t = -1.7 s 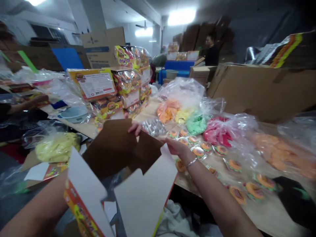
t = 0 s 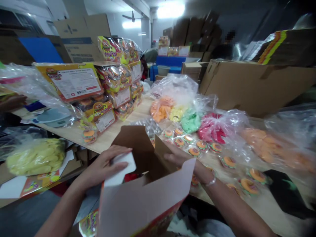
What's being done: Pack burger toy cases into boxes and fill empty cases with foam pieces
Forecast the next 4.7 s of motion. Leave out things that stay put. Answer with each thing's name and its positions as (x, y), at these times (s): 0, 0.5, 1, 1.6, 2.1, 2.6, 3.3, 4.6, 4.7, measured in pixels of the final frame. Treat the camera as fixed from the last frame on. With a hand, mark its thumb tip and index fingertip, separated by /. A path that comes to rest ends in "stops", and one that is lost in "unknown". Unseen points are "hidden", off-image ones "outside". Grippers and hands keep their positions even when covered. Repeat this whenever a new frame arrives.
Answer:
printed cardboard display box: (143, 184) (150, 200) (154, 191) (152, 179) (151, 182) (147, 192) (149, 175) (149, 172) (149, 171)
left hand: (129, 164)/(135, 153) (123, 179)/(114, 163) (123, 155)/(127, 159) (128, 146)/(132, 147) (123, 141)/(130, 141) (122, 151)/(137, 162) unknown
right hand: (164, 155)/(153, 143) (167, 176)/(156, 152) (169, 158)/(164, 143) (163, 148)/(160, 139) (158, 161)/(152, 146) (152, 163)/(148, 161) (165, 130)/(162, 142) (184, 161)/(179, 142) (173, 156)/(172, 144)

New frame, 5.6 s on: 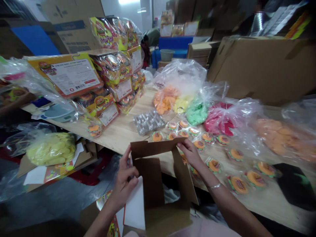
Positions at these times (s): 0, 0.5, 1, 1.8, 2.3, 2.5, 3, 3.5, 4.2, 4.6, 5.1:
printed cardboard display box: (158, 184) (155, 185) (160, 179) (161, 167) (161, 168) (161, 168) (163, 167) (161, 166) (161, 169) (161, 172) (143, 179)
left hand: (138, 176)/(139, 180) (124, 167)/(126, 184) (147, 158)/(143, 168) (154, 153)/(151, 160) (149, 156)/(146, 162) (147, 160)/(139, 163) (154, 159)/(151, 142) (152, 153)/(151, 143) (154, 158)/(153, 143) (156, 157)/(155, 147) (125, 170)/(112, 161)
right hand: (178, 144)/(176, 144) (184, 170)/(171, 163) (187, 165)/(188, 174) (163, 150)/(169, 158) (170, 167)/(165, 156) (170, 170)/(165, 162) (182, 170)/(174, 170) (165, 175)/(164, 166) (164, 190)/(161, 170) (165, 191)/(162, 174) (172, 193)/(166, 160)

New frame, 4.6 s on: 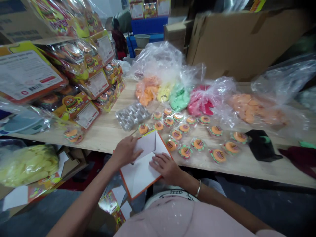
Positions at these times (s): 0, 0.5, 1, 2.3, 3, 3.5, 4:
printed cardboard display box: (146, 163) (121, 175) (125, 163) (96, 155) (94, 140) (93, 129) (91, 132)
clear plastic insert tray: (132, 115) (132, 115) (132, 115) hidden (129, 117) (131, 115) (127, 109)
left hand: (141, 150)/(139, 141) (106, 171)/(92, 165) (94, 158)/(109, 156) (91, 173)/(91, 166) unknown
right hand: (154, 180)/(149, 164) (152, 181)/(146, 151) (146, 165)/(142, 165) unknown

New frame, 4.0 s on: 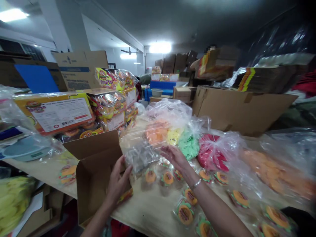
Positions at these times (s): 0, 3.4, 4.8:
printed cardboard display box: (101, 178) (107, 175) (115, 177)
clear plastic insert tray: (141, 151) (114, 180) (121, 191)
right hand: (169, 147)/(166, 149) (130, 197)/(134, 193) (223, 210)/(217, 206)

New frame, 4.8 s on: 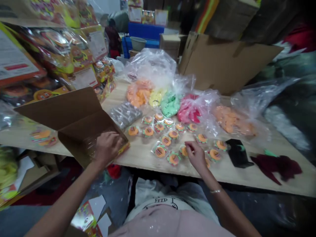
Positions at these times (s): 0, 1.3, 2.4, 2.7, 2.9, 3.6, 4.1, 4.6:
printed cardboard display box: (86, 132) (89, 137) stops
clear plastic insert tray: (96, 142) (89, 143) stops
burger toy in clear case: (160, 152) (78, 137) (85, 139) (86, 137) (83, 137) stops
burger toy in clear case: (174, 159) (93, 125) (99, 133) (98, 131) (98, 131) (100, 130) stops
burger toy in clear case: (133, 131) (133, 131) (133, 131) (133, 131) (133, 131) (113, 119) (95, 146) (93, 146)
burger toy in clear case: (149, 132) (149, 132) (149, 132) (149, 132) (148, 133) (145, 136) (145, 139) (104, 132)
left hand: (129, 140)/(128, 138) (94, 139)/(86, 136) (88, 141)/(87, 136) (89, 142)/(89, 139) (111, 129)/(110, 128) (119, 123)/(99, 111) (101, 146)/(90, 143) (111, 132)/(109, 128)
right hand: (185, 145)/(181, 143) (92, 132)/(98, 120) (100, 135)/(100, 125) (103, 136)/(99, 128) (133, 124)/(129, 122) (146, 135)/(146, 130) (146, 146)/(142, 134) (139, 121)/(139, 115)

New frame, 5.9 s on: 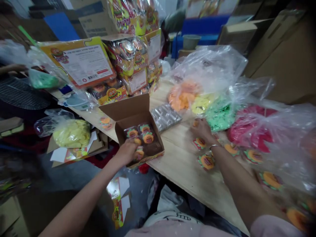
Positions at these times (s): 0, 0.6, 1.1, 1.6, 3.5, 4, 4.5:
printed cardboard display box: (137, 134) (137, 134) (137, 134) (143, 146) hidden (187, 162) (186, 163)
clear plastic insert tray: (142, 144) (142, 144) (142, 144) (151, 156) hidden (189, 169) (186, 173)
clear plastic insert tray: (165, 117) (165, 117) (165, 117) (165, 117) (165, 117) (154, 106) (137, 90)
burger toy in clear case: (132, 133) (132, 133) (132, 133) (141, 142) hidden (182, 149) (179, 152)
burger toy in clear case: (145, 129) (145, 129) (145, 129) (154, 137) hidden (200, 154) (196, 155)
burger toy in clear case: (136, 142) (136, 142) (136, 142) (143, 153) hidden (180, 163) (177, 167)
burger toy in clear case: (148, 138) (148, 138) (148, 138) (157, 148) hidden (199, 168) (197, 172)
burger toy in clear case: (139, 153) (136, 155) (137, 154) (145, 167) hidden (177, 179) (174, 183)
burger toy in clear case: (196, 124) (152, 143) (150, 147) (161, 162) hidden (198, 187) (194, 190)
left hand: (138, 154)/(138, 151) (141, 155)/(143, 150) (135, 147)/(128, 135) (138, 159)/(132, 148) unknown
right hand: (192, 126)/(194, 121) (149, 140)/(154, 137) (154, 149)/(149, 141) (163, 169)/(166, 157) (240, 207)/(234, 203) (231, 221)/(223, 214) (205, 195)/(197, 191)

